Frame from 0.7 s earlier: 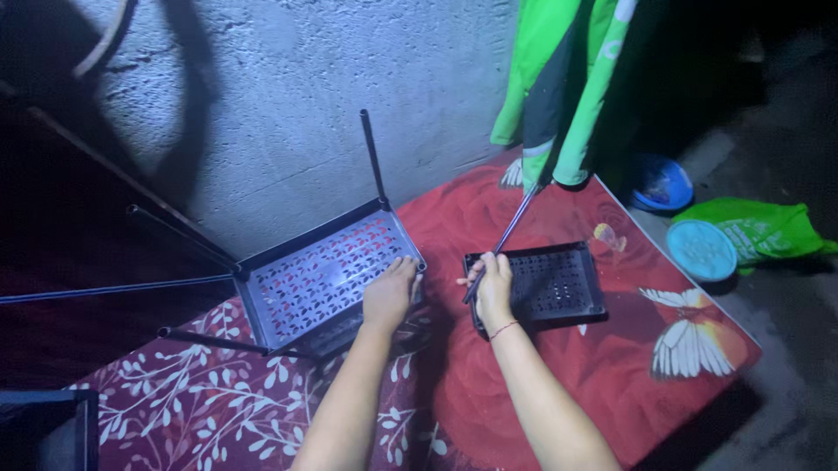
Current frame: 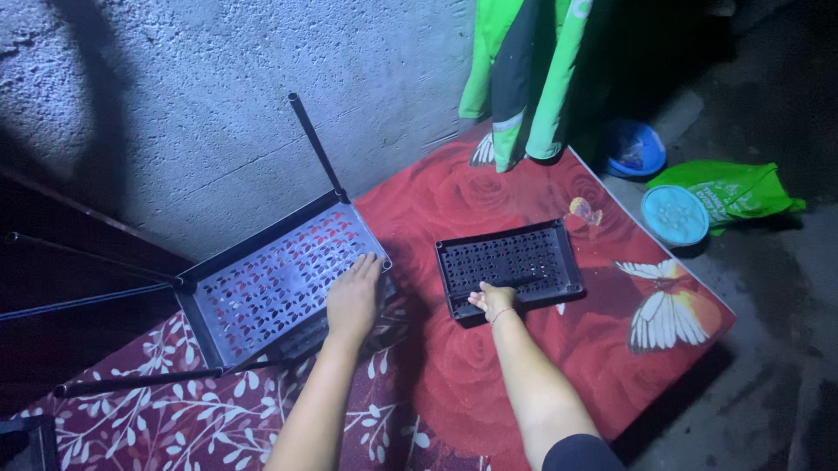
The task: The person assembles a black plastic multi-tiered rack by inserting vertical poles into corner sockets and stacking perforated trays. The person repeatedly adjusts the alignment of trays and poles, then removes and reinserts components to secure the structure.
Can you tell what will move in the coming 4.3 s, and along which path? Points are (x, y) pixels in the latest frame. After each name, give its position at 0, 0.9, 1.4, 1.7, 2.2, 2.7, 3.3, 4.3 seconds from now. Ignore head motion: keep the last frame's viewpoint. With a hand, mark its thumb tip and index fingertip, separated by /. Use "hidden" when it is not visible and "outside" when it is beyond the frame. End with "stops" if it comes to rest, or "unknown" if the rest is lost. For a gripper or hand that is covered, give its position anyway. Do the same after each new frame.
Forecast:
black plastic tiered rack: (281, 285) (289, 290) (264, 310) (256, 304) (294, 283) (299, 285) (298, 277) (287, 289)
black plastic pole: (138, 382) (138, 382) (138, 382) (138, 382) (165, 366) (183, 359) (109, 342) (437, 256)
left hand: (374, 282)/(378, 258) (386, 282)/(367, 253) (320, 344)/(314, 339) (223, 390)/(177, 396) (212, 354)/(238, 335) (238, 357)/(216, 341) (236, 360)/(216, 342) (405, 320)/(404, 310)
right hand: (479, 279)/(478, 280) (418, 227)/(424, 222) (294, 281)/(302, 271) (191, 391)/(193, 361) (163, 376)/(180, 376) (169, 368)/(207, 377) (96, 362)/(140, 372) (414, 291)/(415, 287)

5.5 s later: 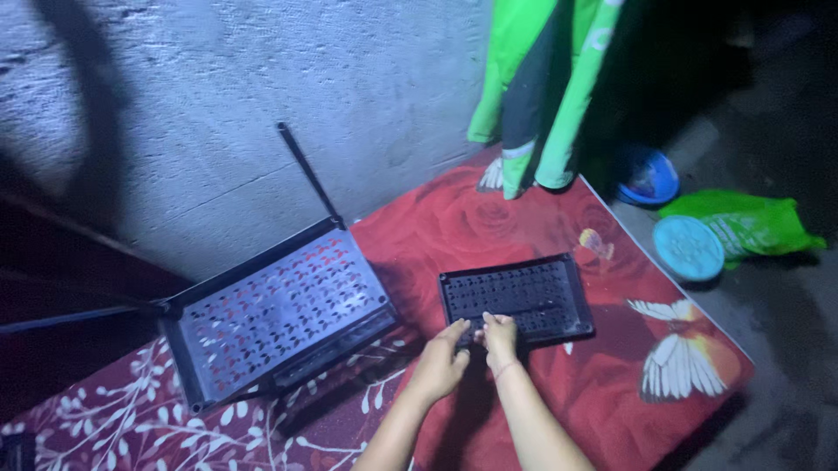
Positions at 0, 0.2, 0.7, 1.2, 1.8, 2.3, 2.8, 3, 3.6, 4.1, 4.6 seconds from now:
black plastic tiered rack: (279, 314) (279, 314) (279, 314) (270, 313) (272, 286) (300, 294) (245, 296) (240, 308) (254, 295) (260, 283) (267, 288)
left hand: (462, 351)/(465, 322) (383, 337)/(387, 319) (306, 378)/(296, 371) (302, 353)/(251, 352) (239, 302)/(227, 269) (257, 281)/(258, 249) (124, 366)/(133, 348) (125, 348)/(132, 366) (105, 314)/(129, 335) (229, 339)/(214, 319) (345, 303)/(359, 274)
right hand: (482, 306)/(481, 312) (465, 299)/(467, 302) (338, 213)/(352, 182) (356, 239)/(359, 238) (315, 367)/(319, 362) (231, 409)/(246, 391) (180, 384)/(191, 368) (208, 374)/(212, 350) (355, 259)/(368, 257) (350, 240)/(360, 258) (357, 244)/(364, 270)

